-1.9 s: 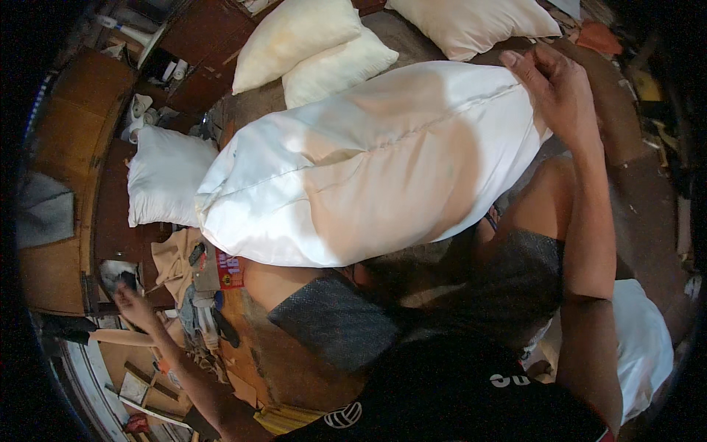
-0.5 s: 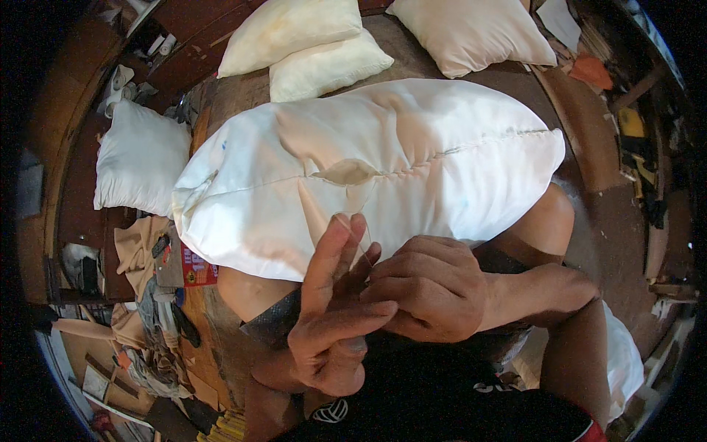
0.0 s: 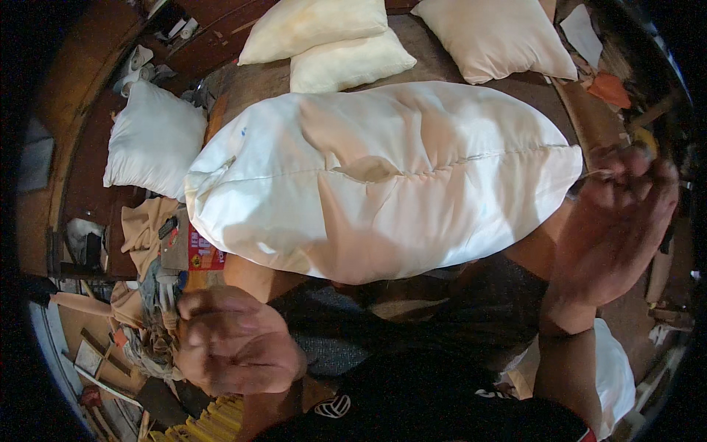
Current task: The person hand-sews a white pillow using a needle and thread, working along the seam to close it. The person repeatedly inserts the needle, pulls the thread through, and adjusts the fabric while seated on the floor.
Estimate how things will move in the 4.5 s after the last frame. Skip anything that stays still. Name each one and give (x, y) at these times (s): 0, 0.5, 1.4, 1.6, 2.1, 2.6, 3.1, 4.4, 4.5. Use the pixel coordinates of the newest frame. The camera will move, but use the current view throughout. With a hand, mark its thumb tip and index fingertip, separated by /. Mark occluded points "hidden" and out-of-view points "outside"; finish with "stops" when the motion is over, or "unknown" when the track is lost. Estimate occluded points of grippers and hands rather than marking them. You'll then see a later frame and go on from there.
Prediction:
large white satin pillow: (376, 179) (376, 179) (374, 190) (373, 192) (374, 194) (381, 196) (389, 190) stops
sewing needle with thread: (602, 173) (485, 143) (409, 157) (405, 159) (398, 164) (394, 169) (414, 160) (427, 144) (423, 147)
left hand: (217, 376)/(213, 307) (362, 179)/(377, 160) (368, 182)/(368, 174) (366, 182)/(366, 175) (362, 185)/(364, 176) (361, 179)/(371, 167) (380, 205)/(373, 183) (362, 197)/(359, 185) (364, 194)/(362, 185)
right hand: (658, 206)/(655, 147) (490, 152)/(463, 116) (434, 153)/(421, 147) (433, 155)/(419, 149) (421, 163)/(410, 157) (407, 176)/(402, 172) (428, 144)/(414, 152) (418, 147)/(404, 159) (417, 147)/(405, 161)

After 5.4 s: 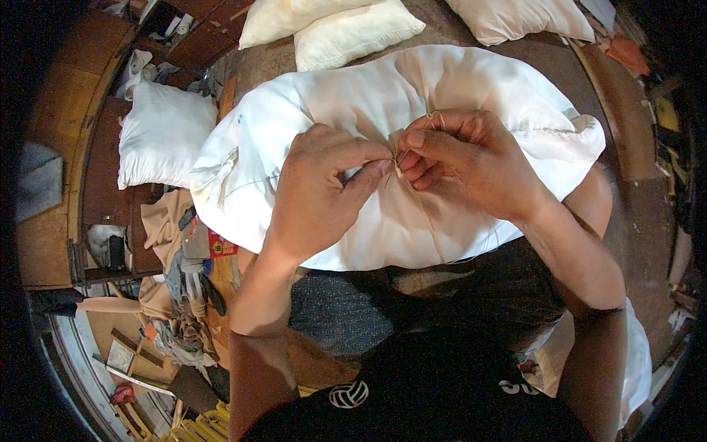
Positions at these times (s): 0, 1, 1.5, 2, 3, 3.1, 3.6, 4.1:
large white satin pillow: (395, 171) (383, 164) (385, 167) (386, 170) (386, 170) (386, 170) (377, 171) (380, 173)
sewing needle with thread: (402, 149) hidden hidden hidden (399, 150) (393, 149) (382, 148) (378, 154)
right hand: (415, 132)/(402, 150) (426, 115)/(402, 127) (419, 126)/(401, 125) (468, 135)/(431, 97) (440, 145)/(423, 130) (428, 143)/(415, 132) (417, 155)/(403, 144) (412, 157)/(399, 147)

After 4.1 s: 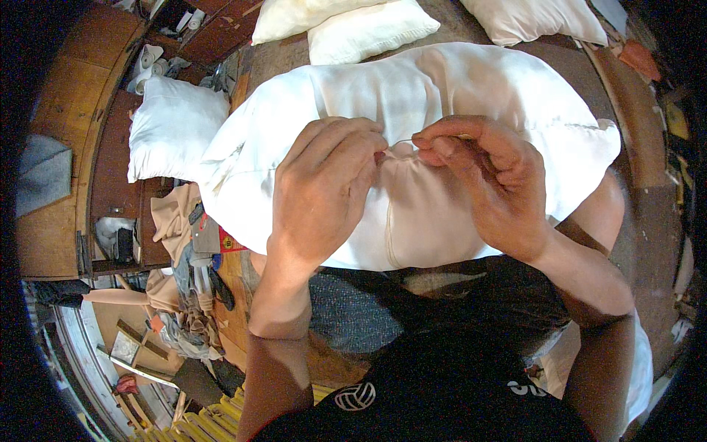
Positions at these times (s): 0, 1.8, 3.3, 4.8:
sewing needle with thread: (405, 140) (430, 129) (420, 140) hidden
right hand: (442, 144)/(428, 134) (448, 119)/(429, 123) (444, 123)/(424, 127) (439, 118)/(415, 129)

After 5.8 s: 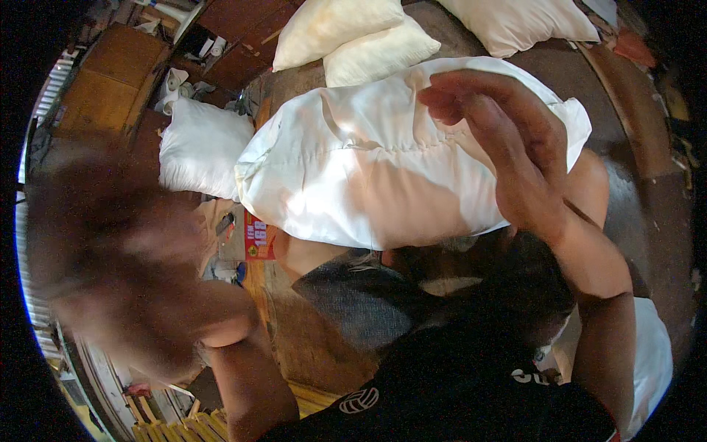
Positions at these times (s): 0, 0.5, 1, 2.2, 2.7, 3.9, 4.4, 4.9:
large white satin pillow: (403, 155) (403, 155) (403, 155) (395, 157) (392, 160) stops
sewing needle with thread: (239, 174) (385, 151) (402, 146) (389, 140) (383, 144) (401, 136) (397, 139) (396, 145)
left hand: (49, 258)/(62, 186) (353, 149)/(349, 127) (382, 159)/(379, 143) (360, 154)/(363, 142) (359, 158)/(363, 147) (360, 167)/(359, 155) (361, 162)/(359, 151) (364, 156)/(365, 149)
right hand: (467, 107)/(436, 83) (423, 170)/(410, 139) (423, 149)/(410, 136) (417, 145)/(407, 140) (410, 149)/(402, 146) (414, 128)/(400, 134) stops

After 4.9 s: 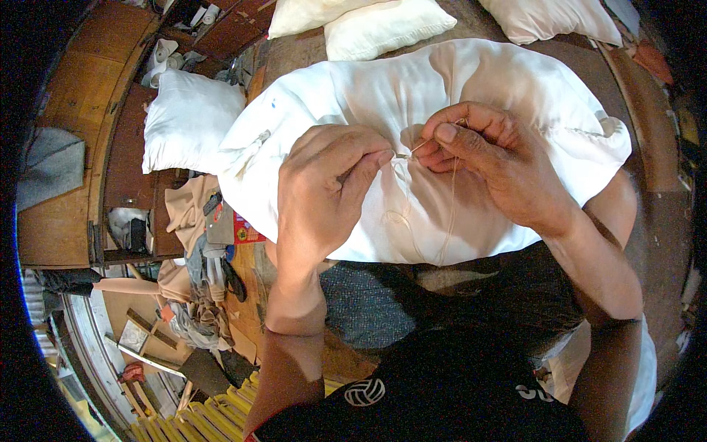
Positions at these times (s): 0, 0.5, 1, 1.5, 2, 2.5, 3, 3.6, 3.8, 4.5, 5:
large white satin pillow: (411, 164) (414, 156) (415, 150) (421, 161) (418, 163) (437, 159) (446, 162) (413, 158) (413, 158) (413, 158) (411, 141)
sewing needle with thread: (420, 145) (418, 134) (213, 191) (374, 191) (165, 212) (43, 237) (88, 238) (107, 298) outside (409, 89) (449, 98)
left hand: (376, 154)/(378, 147) (385, 160)/(382, 147) (186, 193)/(184, 185) (373, 203)/(369, 191) (296, 214)/(291, 213) (64, 275)/(53, 247) (81, 261)/(80, 246) (70, 341)/(61, 299) unknown
right hand: (445, 129)/(423, 137) (447, 117)/(422, 125) (447, 114)/(421, 115) (440, 127)/(423, 129) (435, 158)/(425, 145) (472, 161)/(453, 139) (480, 150)/(458, 122) (552, 15)/outside (641, 67)/outside (464, 92)/(433, 82) (460, 95)/(441, 92)

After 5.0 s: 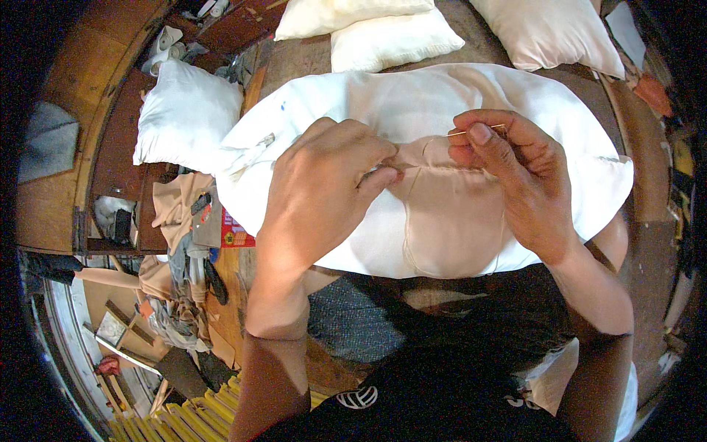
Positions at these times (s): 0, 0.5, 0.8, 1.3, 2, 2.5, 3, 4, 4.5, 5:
large white satin pillow: (424, 172) (423, 173) (422, 176) (421, 180) (423, 183) (425, 185) (426, 187) (430, 189) (434, 192) (430, 180)
sewing needle with thread: (466, 131) (439, 144) (423, 148) (414, 153) (442, 145) (432, 152) (433, 157) (440, 162) (430, 164) (179, 238)
left hand: (384, 172)/(382, 160) (366, 171)/(368, 159) (362, 169)/(366, 158) (368, 160)/(370, 153) (380, 181)/(388, 161) (387, 183)/(385, 169) (382, 183)/(391, 168) (405, 184)/(409, 176) (401, 187)/(402, 173) (183, 252)/(179, 244)
right hand: (479, 131)/(458, 124) (462, 148)/(442, 138) (457, 153)/(437, 142) (445, 161)/(427, 152) (461, 137)/(438, 137) (456, 143)/(434, 142) (458, 134)/(433, 145) (456, 140)/(440, 156) (453, 138)/(430, 153) (459, 124)/(435, 132)

